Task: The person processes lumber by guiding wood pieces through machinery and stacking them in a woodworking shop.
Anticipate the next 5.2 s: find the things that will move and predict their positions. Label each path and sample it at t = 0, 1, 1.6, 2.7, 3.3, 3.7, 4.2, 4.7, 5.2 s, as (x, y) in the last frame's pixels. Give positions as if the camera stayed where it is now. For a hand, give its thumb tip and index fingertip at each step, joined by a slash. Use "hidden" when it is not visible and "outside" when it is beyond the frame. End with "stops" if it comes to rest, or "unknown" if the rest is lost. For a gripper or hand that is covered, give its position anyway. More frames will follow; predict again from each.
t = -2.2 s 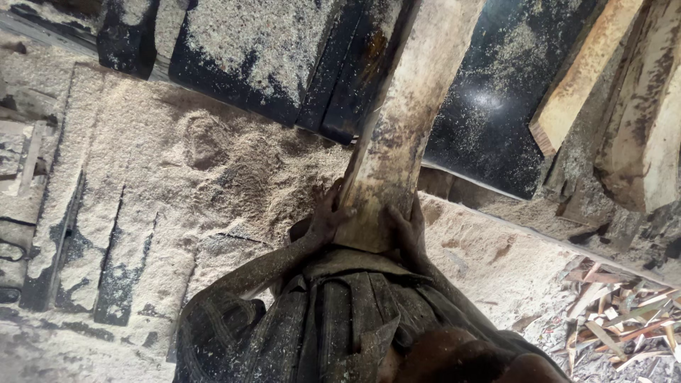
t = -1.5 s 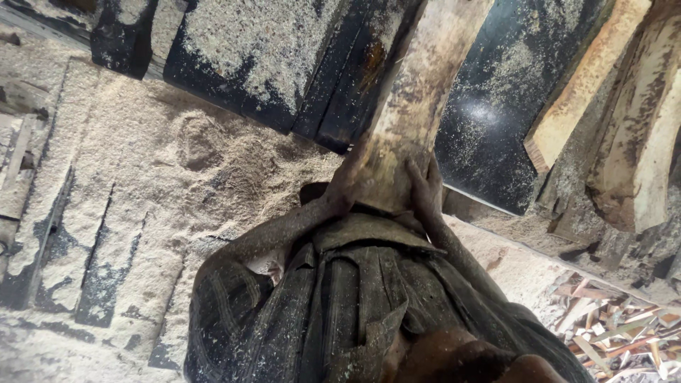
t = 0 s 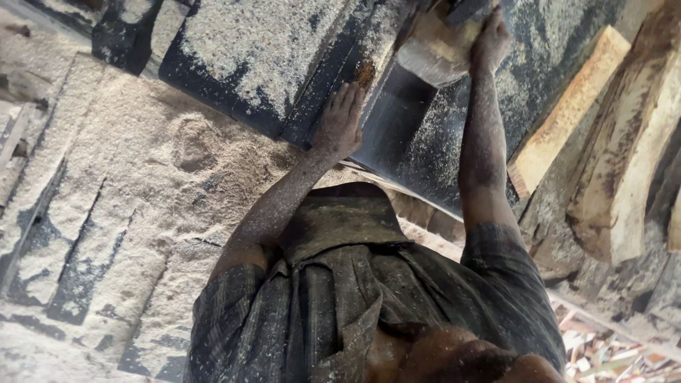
brown mottled wood slab: (442, 43) (479, 99) (377, 231) (366, 236) (367, 193) (373, 171) (384, 161) (402, 113) (409, 66)
left hand: (361, 125)/(359, 85) (368, 159)/(359, 129) (320, 295)/(320, 278) (297, 327)/(299, 288) (303, 273)/(310, 242) (308, 253)/(304, 215) (327, 258)/(327, 211) (362, 137)/(356, 101) (371, 73)/(358, 46)
right hand: (500, 6)/(494, 15) (477, 78)/(521, 67) (347, 279)/(402, 245) (329, 301)/(379, 267) (338, 280)/(372, 241) (341, 266)/(378, 230) (352, 254)/(378, 228) (410, 152)/(432, 141) (443, 67)/(461, 56)

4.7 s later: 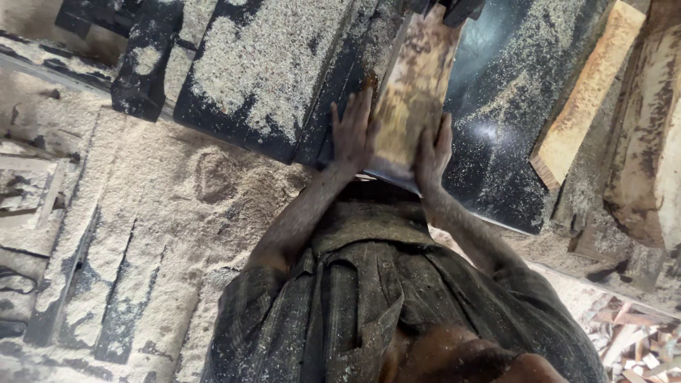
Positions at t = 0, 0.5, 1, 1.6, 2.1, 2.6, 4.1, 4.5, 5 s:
brown mottled wood slab: (413, 90) (413, 46) (438, 52) (465, 58) (417, 175) (385, 237) (366, 158) (354, 141) (345, 101)
left hand: (377, 121)/(366, 89) (375, 58)/(359, 37) (337, 152)/(316, 122) (318, 224)/(297, 199) (392, 234)/(375, 211) (338, 357)/(331, 314) (330, 268)/(320, 222) (298, 244)/(302, 211) (294, 155)/(300, 139)
right hand: (427, 126)/(449, 113) (450, 41)/(466, 25) (449, 81)/(466, 64) (495, 48)/(519, 34) (394, 167)/(456, 141) (355, 297)/(407, 251) (353, 231)/(386, 186) (349, 251)/(362, 194) (353, 167)/(359, 146)

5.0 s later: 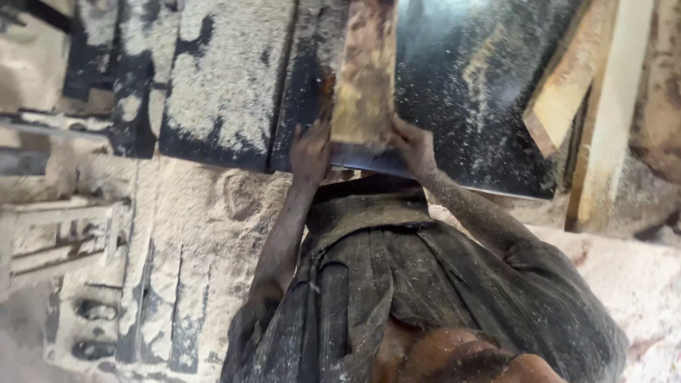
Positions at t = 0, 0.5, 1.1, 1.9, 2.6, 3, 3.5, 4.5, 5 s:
brown mottled wood slab: (364, 74) (360, 14) (396, 50) (450, 104) (438, 185) (430, 161) (399, 105) (354, 16) outside
left hand: (327, 139)/(329, 123) (333, 92)/(319, 82) (329, 50)/(321, 40) (428, 159)/(414, 152) (417, 319)/(402, 280) (413, 299)/(397, 263) (385, 240)/(376, 203) (322, 104)/(326, 77) outside
right hand: (385, 137)/(387, 116) (391, 8)/(390, 13) outside (430, 136)/(471, 103) (412, 309)/(447, 244) (410, 291)/(448, 228) (380, 225)/(415, 168) (371, 92)/(367, 63) outside

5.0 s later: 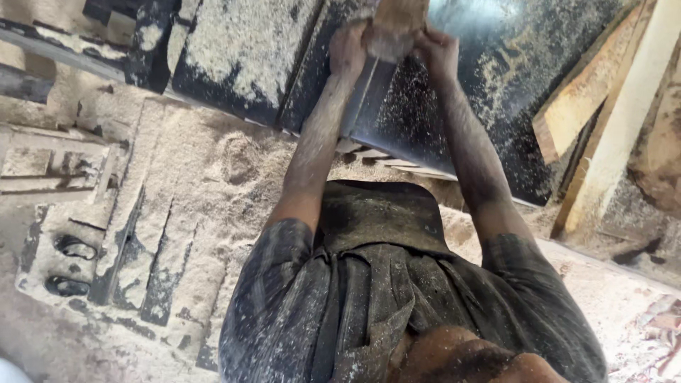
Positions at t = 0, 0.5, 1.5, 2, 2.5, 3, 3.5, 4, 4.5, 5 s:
brown mottled wood slab: (397, 23) (417, 71) (456, 160) (411, 226) (414, 230) (413, 189) (392, 108) (387, 64) (346, 1) hidden
left hand: (369, 28)/(374, 22) (343, 142)/(332, 116) (410, 238)/(400, 207) (363, 361)/(363, 321) outside/(371, 330) (367, 342)/(362, 293) (364, 235)/(358, 196) (349, 136)/(348, 119) outside (470, 152)/(459, 114)
right hand: (418, 36)/(413, 33) (441, 111)/(461, 91) (428, 196)/(463, 173) (356, 342)/(407, 292) (361, 348)/(409, 303) (356, 323)/(402, 271) (339, 204)/(396, 153) (349, 108)/(405, 65) (411, 108)/(444, 78) outside

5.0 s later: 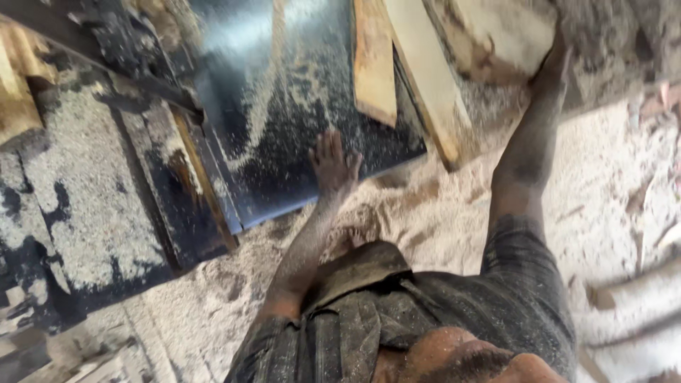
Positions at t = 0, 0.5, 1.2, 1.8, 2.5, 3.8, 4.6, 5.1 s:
pale curved log with bark: (498, 37) outside (325, 63) (355, 147) (371, 238) (359, 246) (337, 232) (283, 192)
left hand: (356, 154)/(332, 132) (365, 153)/(334, 125) (317, 67)/(287, 65) (375, 210)/(337, 190) (388, 273)/(370, 250) (370, 291)/(388, 276) (381, 294)/(346, 271) (327, 228)/(303, 211)
right hand: (535, 28)/(562, 19) (472, 10)/outside (333, 68)/(363, 27) (390, 175)/(413, 152) (376, 251)/(381, 225) (420, 315)/(423, 257) (409, 299)/(414, 244) (363, 238)/(368, 188)

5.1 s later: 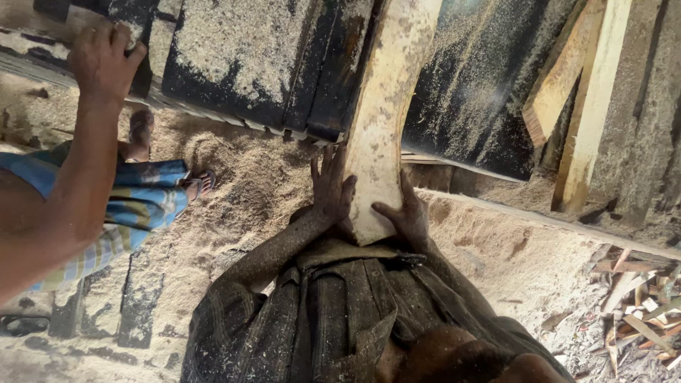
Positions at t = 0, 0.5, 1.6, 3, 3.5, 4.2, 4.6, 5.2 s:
pale curved log with bark: (383, 117) (383, 86) outside (406, 155) (396, 189) (415, 150) (416, 98) (386, 99)
left hand: (354, 175)/(342, 145) (356, 119)/(345, 91) (345, 61)/(326, 19) (369, 224)/(358, 200) (351, 275)/(348, 245) (370, 252)/(358, 216) (378, 184)/(365, 148) (376, 222)/(348, 179)
right hand: (373, 205)/(404, 168) (377, 153)/(408, 120) outside (397, 188)/(432, 152) (383, 228)/(421, 185) (392, 199)/(433, 157) (398, 132)/(438, 99) (377, 163)/(409, 124)

